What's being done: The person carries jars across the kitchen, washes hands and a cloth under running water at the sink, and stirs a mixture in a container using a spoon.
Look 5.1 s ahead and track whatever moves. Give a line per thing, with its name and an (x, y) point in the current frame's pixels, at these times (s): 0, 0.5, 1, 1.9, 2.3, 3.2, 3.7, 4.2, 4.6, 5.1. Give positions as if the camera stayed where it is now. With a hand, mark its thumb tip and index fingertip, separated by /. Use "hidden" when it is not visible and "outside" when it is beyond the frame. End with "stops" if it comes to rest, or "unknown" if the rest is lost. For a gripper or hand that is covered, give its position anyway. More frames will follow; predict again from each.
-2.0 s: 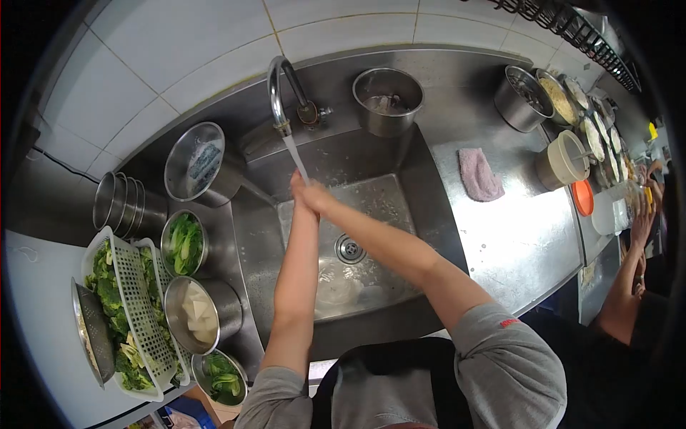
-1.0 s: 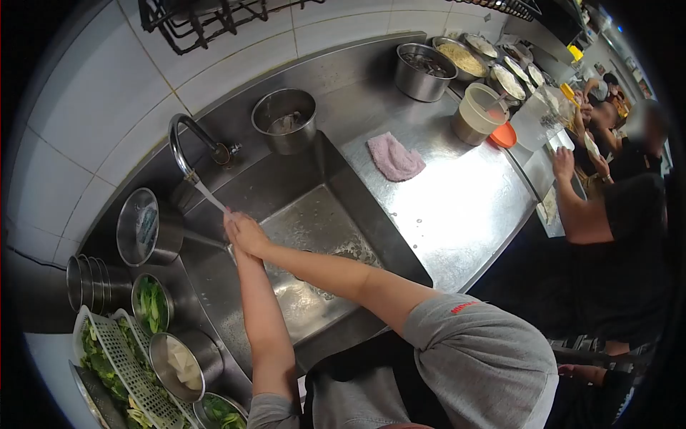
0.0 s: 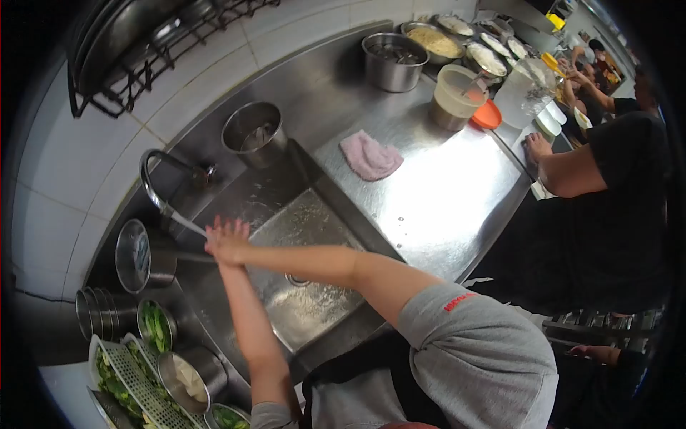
pink cloth: (370, 157) (370, 157) (370, 157) (362, 161) (366, 161) (414, 187) (248, 233) (204, 261) (233, 248) (246, 224)
left hand: (206, 222)/(217, 214) (231, 219)/(233, 224) (203, 238)/(208, 231) (249, 228)/(251, 224) (339, 181)/(332, 164) (409, 238)/(414, 228) (226, 215)/(235, 216) (192, 248)/(192, 245) (193, 212)/(184, 205) (227, 224)/(222, 216)
right hand: (207, 245)/(212, 222) (256, 215)/(255, 207) (189, 241)/(195, 247) (366, 139)/(367, 136) (373, 108)/(379, 109) (406, 143)/(425, 130) (269, 201)/(274, 175) (197, 229)/(196, 235) (207, 228)/(205, 214) (253, 220)/(256, 202)

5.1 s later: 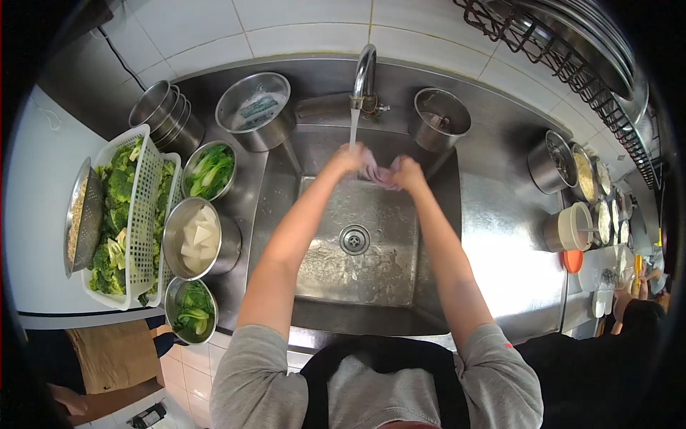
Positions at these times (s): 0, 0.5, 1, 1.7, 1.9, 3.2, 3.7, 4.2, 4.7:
pink cloth: (377, 173) (346, 149) (337, 158) hidden hidden (485, 239) stops
left hand: (361, 157)/(361, 148) (324, 144)/(349, 139) (358, 148)/(343, 137) (399, 173)/(380, 192) (399, 182)/(380, 198) (320, 172)/(340, 169) (348, 207)/(362, 191) (361, 254)/(362, 250) (451, 261)/(452, 252)
right hand: (384, 175)/(395, 165) (347, 152)/(351, 142) (355, 141)/(348, 134) (340, 218)/(340, 212) (336, 225)/(334, 217) (385, 111)/(391, 113) (391, 121)/(384, 115) (383, 272)/(382, 263) (572, 241)/(572, 241)

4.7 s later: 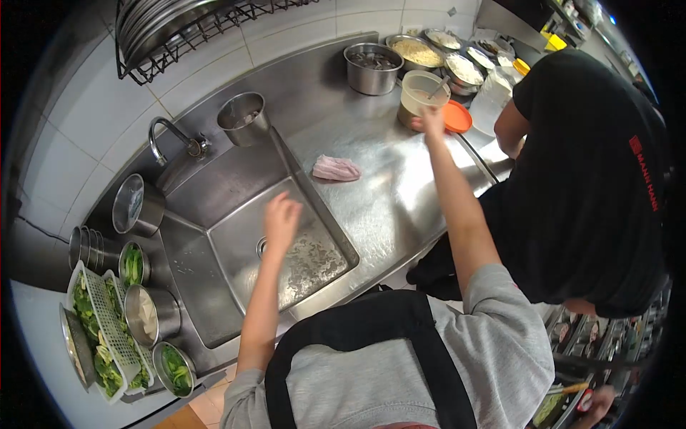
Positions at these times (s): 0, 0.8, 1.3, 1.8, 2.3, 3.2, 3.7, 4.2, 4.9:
pink cloth: (336, 168) (311, 134) stops
translucent plastic tub of brown sauce: (422, 100) (385, 141) (368, 168) (362, 174) (362, 174) (362, 174) (348, 184) (345, 189) (346, 197)
metal spoon: (438, 88) (438, 88) (438, 88) (438, 88) (438, 88) (367, 164) (357, 174) (360, 190) (365, 184)
left hand: (297, 207)/(294, 200) (322, 146)/(318, 132) (306, 225)/(304, 207) (273, 271)/(266, 256) (259, 282)/(251, 254) (341, 168)/(333, 154) (332, 188)/(322, 172) (332, 192)/(319, 175) (349, 226)/(315, 185)
right hand: (418, 104)/(421, 105) (415, 136)/(418, 129) (398, 173)/(405, 163) (276, 260)/(270, 260) (294, 260)/(289, 251) (362, 155)/(361, 152) (353, 162)/(352, 160) (353, 186)/(352, 183) (357, 178)/(358, 178)

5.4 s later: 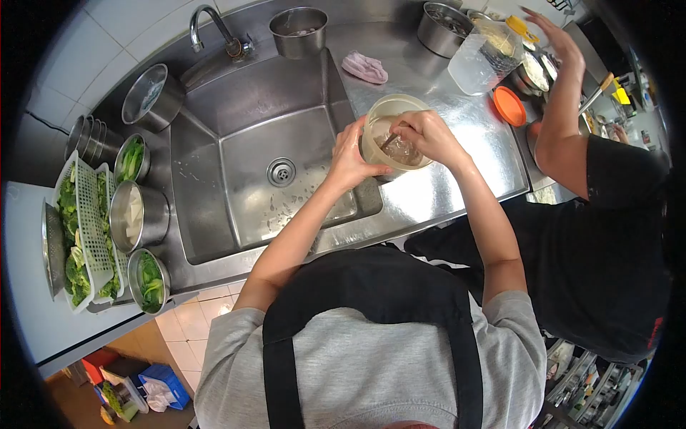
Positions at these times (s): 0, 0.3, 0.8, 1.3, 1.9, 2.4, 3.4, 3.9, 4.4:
metal spoon: (389, 140) (399, 122) (411, 155) (396, 124) (405, 152) (399, 121) (407, 118) (411, 146) (399, 135)
right hand: (399, 126)/(396, 124) (411, 107)/(410, 105) (418, 146)/(416, 143) (411, 111)/(409, 110) (416, 139)/(414, 139) (411, 111)/(410, 108) (430, 111)/(427, 107) (422, 139)/(419, 137) (414, 120)/(412, 119)

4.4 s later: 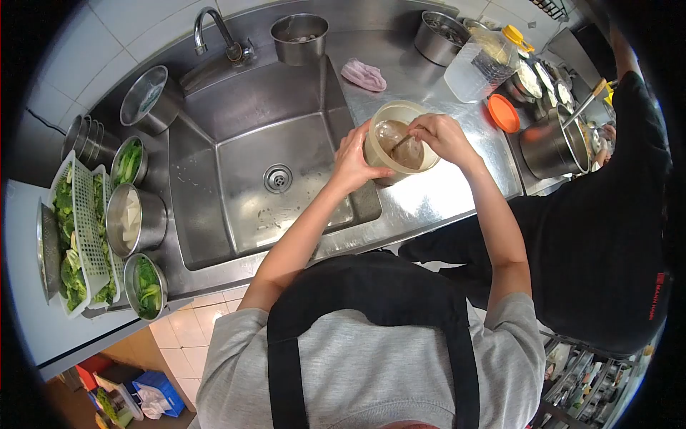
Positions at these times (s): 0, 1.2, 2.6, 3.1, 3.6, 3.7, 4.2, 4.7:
translucent plastic tub of brown sauce: (403, 140) (402, 116) stops
metal spoon: (400, 143) (404, 104) (442, 123) (449, 114) (442, 124) (436, 117) (394, 109) (414, 124)
left hand: (392, 172)/(373, 118) (393, 145)/(368, 96) (397, 145)/(374, 96) stops
right hand: (415, 128)/(412, 127) (410, 91)/(410, 90) (473, 115)/(470, 115) (483, 107)/(478, 108) (476, 113)/(472, 115) (476, 108)/(470, 109) (407, 97)/(405, 96) (422, 106)/(419, 109)

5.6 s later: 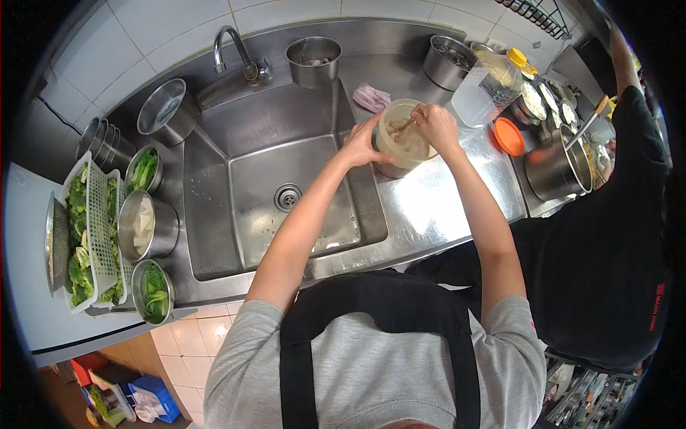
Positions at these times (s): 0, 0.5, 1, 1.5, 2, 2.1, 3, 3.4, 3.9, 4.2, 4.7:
metal spoon: (404, 127) (409, 139) (411, 131) (415, 137) (415, 137) (410, 138) (413, 138) (407, 137) (402, 126) (404, 124) (410, 128)
left hand: (392, 161)/(385, 110) (331, 191)/(318, 164) (297, 221)/(281, 202) (284, 230)/(266, 210) unknown
right hand: (415, 111)/(418, 112) (414, 133)/(410, 132) (420, 119)/(419, 118) (417, 123)/(416, 128) (413, 127)/(411, 130) (409, 125)/(408, 129) (412, 125)/(411, 130) (409, 120)/(406, 124) (404, 109)/(401, 114) (406, 108)/(404, 114) (411, 111)/(407, 117)

